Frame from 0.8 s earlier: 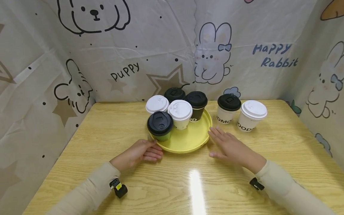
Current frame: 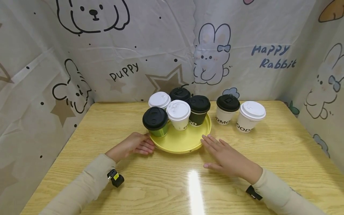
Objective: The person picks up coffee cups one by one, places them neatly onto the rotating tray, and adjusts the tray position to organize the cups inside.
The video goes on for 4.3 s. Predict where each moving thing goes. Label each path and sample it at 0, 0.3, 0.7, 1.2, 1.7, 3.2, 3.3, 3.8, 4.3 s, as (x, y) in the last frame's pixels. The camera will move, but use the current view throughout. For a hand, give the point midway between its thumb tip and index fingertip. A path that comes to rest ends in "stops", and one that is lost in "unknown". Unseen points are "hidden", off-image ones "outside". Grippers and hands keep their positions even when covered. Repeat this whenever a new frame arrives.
left hand: (149, 138) (152, 142) (168, 154) (173, 154) stops

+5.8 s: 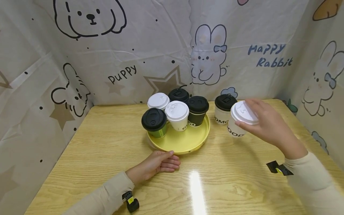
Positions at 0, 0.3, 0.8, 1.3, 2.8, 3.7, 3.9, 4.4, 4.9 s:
white coffee cup with white lid: (242, 119) (217, 124) (185, 130) (174, 133) stops
right hand: (234, 111) (211, 116) (178, 124) (166, 129) (163, 133) (169, 127) (182, 115) (212, 101) (219, 100)

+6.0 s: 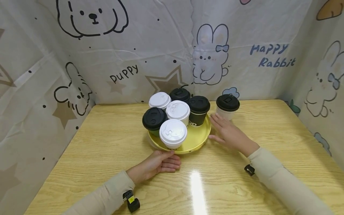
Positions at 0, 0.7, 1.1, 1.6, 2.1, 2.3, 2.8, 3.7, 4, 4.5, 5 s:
white coffee cup with white lid: (174, 134) (168, 133) (162, 131) (158, 127) stops
left hand: (174, 154) (166, 152) (159, 148) (154, 144) (163, 152) (169, 152) (172, 153) unknown
right hand: (204, 127) (203, 135) (201, 143) (197, 149) (205, 139) (205, 137) (205, 137) (217, 111) (220, 102) stops

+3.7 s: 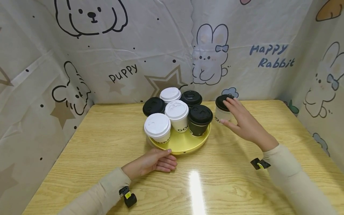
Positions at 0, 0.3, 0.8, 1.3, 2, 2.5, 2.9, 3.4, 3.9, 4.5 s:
white coffee cup with black lid: (225, 109) (225, 109) (225, 110) (224, 110) (224, 111) (230, 117) (225, 130) (202, 136) (187, 131) (182, 132)
right hand: (217, 111) (220, 102) (217, 102) (217, 102) (218, 103) (224, 109) (218, 121) (196, 128) (180, 125) (174, 128)

